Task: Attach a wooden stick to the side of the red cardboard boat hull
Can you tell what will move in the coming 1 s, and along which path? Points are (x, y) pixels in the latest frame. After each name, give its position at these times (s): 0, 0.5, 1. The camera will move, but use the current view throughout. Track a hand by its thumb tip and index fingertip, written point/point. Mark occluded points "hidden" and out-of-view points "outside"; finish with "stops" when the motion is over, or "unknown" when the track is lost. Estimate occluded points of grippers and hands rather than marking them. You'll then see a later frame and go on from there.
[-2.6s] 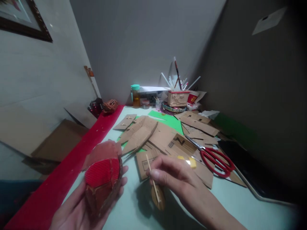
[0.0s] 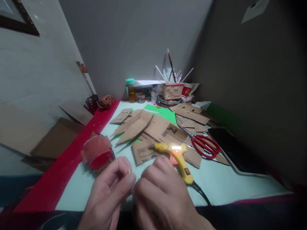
wooden stick oar with cardboard blade: (138, 204) (137, 203) (145, 211)
right hand: (139, 184)/(141, 202) (158, 191)/(160, 228) (145, 184)/(142, 198)

